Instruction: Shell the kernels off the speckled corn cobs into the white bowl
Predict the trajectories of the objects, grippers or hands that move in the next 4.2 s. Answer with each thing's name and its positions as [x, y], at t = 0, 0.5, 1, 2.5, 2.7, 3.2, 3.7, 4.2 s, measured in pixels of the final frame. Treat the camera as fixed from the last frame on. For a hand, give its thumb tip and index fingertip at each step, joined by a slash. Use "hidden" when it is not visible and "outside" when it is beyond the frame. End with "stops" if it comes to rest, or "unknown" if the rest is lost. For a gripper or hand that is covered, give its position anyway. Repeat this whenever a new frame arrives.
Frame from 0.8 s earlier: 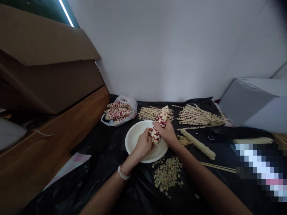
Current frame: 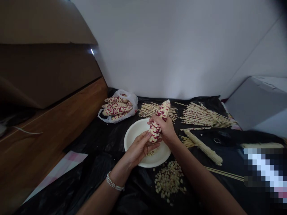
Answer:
left hand: [153, 132]/[157, 132] [155, 138]/[156, 133] [154, 144]/[156, 134] [156, 141]/[157, 133] [154, 142]/[155, 136] [154, 141]/[156, 139] [155, 142]/[157, 136] [155, 141]/[155, 132]

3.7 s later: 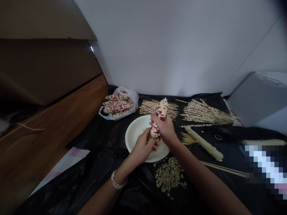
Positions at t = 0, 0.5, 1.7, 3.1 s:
left hand: [156, 139]/[157, 132] [155, 137]/[156, 129] [154, 133]/[158, 133] [152, 135]/[152, 129]
right hand: [150, 115]/[155, 114] [152, 114]/[155, 114] [156, 112]/[155, 116] [149, 117]/[154, 114]

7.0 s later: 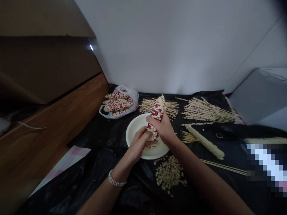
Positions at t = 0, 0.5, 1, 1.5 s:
left hand: [153, 133]/[153, 129] [154, 135]/[154, 128] [150, 139]/[153, 128] [150, 136]/[153, 128]

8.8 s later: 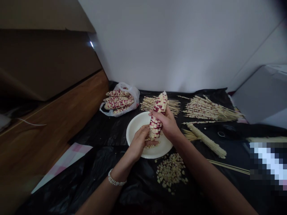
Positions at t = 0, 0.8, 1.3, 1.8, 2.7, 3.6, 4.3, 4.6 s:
left hand: [153, 128]/[155, 127] [151, 129]/[151, 126] [151, 132]/[151, 127] [149, 133]/[149, 125] [149, 132]/[150, 125] [150, 132]/[150, 124] [149, 132]/[149, 125] [148, 136]/[148, 126]
right hand: [152, 112]/[156, 107] [148, 114]/[151, 113] [148, 115]/[150, 113] [145, 117]/[150, 113] [148, 115]/[151, 113] [147, 116]/[151, 113] stops

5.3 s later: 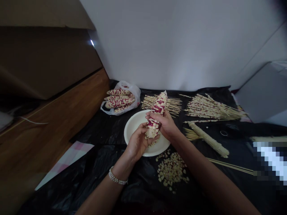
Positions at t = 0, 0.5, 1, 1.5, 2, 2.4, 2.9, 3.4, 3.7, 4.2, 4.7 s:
left hand: [150, 130]/[150, 124] [150, 130]/[149, 123] [150, 136]/[149, 125] [149, 130]/[152, 125] [148, 132]/[153, 131] [145, 131]/[151, 130] [152, 129]/[154, 123] [151, 132]/[154, 126] [151, 131]/[154, 125] [151, 134]/[153, 126] [150, 133]/[153, 130]
right hand: [149, 113]/[152, 112] [147, 115]/[150, 113] [148, 115]/[150, 113] [148, 115]/[151, 113] [148, 115]/[152, 113] [150, 114]/[152, 113] [153, 110]/[156, 109] [149, 114]/[153, 111] [151, 112]/[152, 109] [149, 113]/[152, 110] [148, 113]/[151, 111]

